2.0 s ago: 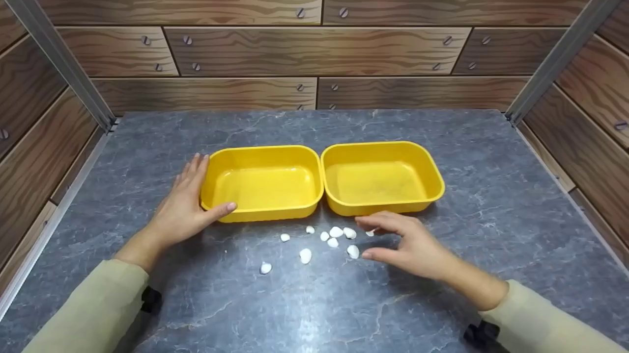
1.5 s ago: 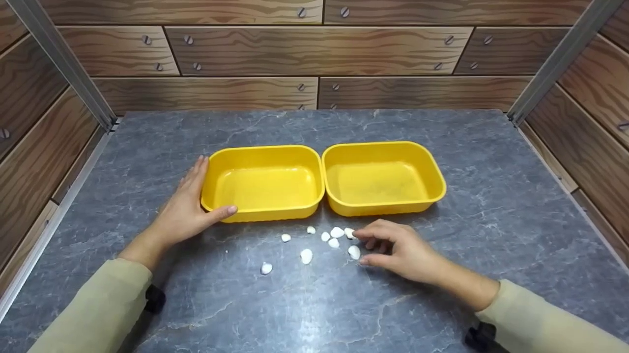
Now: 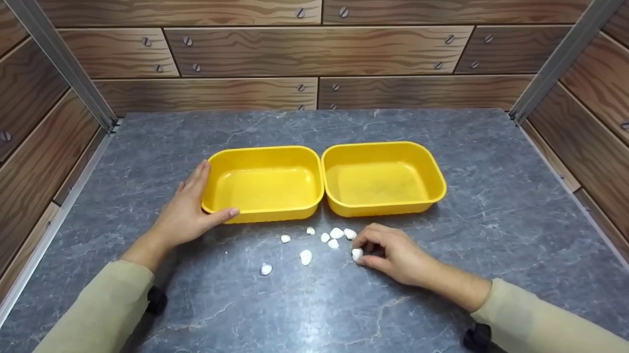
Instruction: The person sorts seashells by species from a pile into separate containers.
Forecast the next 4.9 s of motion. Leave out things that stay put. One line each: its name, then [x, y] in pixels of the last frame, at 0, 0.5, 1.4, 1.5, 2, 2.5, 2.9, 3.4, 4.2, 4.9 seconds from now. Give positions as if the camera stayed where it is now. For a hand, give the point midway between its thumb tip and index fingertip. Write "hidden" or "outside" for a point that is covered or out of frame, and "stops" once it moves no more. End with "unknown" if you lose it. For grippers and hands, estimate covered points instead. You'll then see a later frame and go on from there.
white seashell: [357, 255] [355, 255] [329, 218] [319, 206] [276, 174] [262, 172] [258, 178] [249, 193] stops
right hand: [363, 257] [361, 258] [339, 225] [329, 213] [288, 180] [274, 178] [270, 184] [273, 182] [316, 177] [368, 217]

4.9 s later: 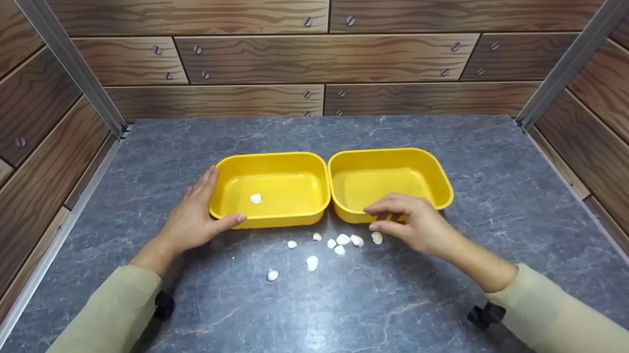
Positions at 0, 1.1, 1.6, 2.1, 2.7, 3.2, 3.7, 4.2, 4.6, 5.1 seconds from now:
white seashell: [376, 237] [376, 237] [376, 237] [379, 241] [381, 243] [382, 250] [383, 254] [379, 259] [375, 260] [342, 238]
right hand: [375, 224] [385, 243] [383, 243] [385, 243] [386, 246] [386, 251] [385, 256] [384, 263] [380, 263] [352, 244]

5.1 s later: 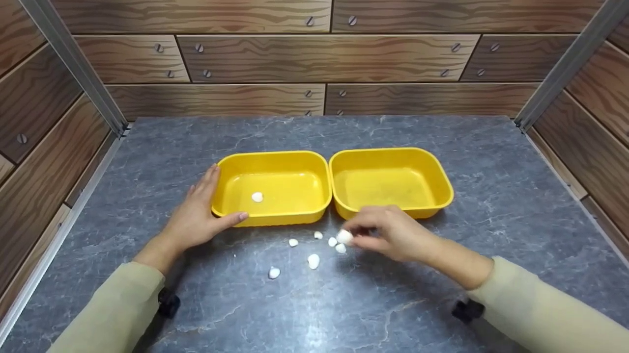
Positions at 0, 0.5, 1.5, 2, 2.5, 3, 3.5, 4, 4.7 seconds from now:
white seashell: [344, 236] [290, 189] [268, 179] [270, 182] [267, 210] stops
right hand: [353, 242] [301, 195] [279, 185] [280, 188] [283, 181] [306, 183] [346, 211] [367, 245] [364, 246]

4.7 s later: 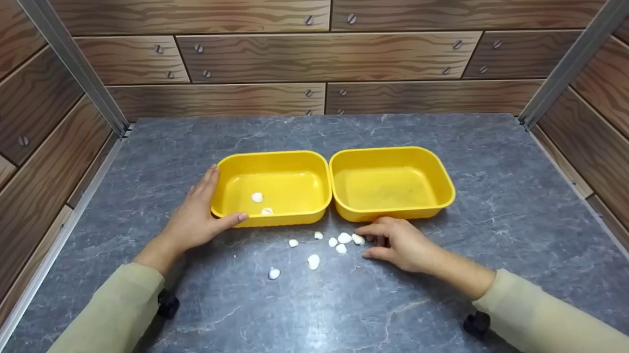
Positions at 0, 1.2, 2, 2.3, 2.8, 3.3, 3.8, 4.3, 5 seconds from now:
white seashell: [358, 239] [361, 250] [362, 252] [360, 252] [338, 226] [294, 187] [273, 176] [270, 176] [275, 195]
right hand: [365, 246] [370, 253] [371, 254] [369, 255] [348, 232] [305, 193] [285, 181] stops

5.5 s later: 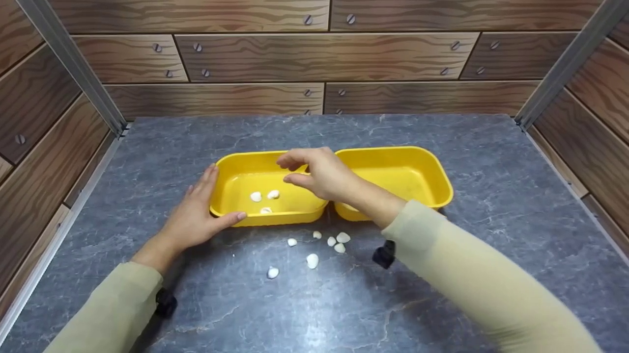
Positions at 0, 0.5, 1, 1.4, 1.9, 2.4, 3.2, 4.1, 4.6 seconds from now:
right hand: [290, 178] [319, 185] [345, 207] [351, 233] [352, 241] [351, 241] [351, 245] [354, 250] [353, 243]

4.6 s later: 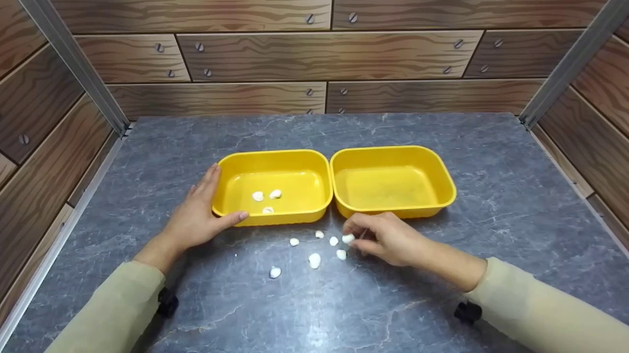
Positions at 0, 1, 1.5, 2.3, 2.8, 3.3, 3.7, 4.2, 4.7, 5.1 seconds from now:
white seashell: [348, 238] [301, 176] [291, 171] [285, 191] stops
right hand: [355, 243] [312, 183] [302, 178] [295, 194] [301, 189] [301, 190] [310, 223] [319, 256] [321, 264] [321, 263]

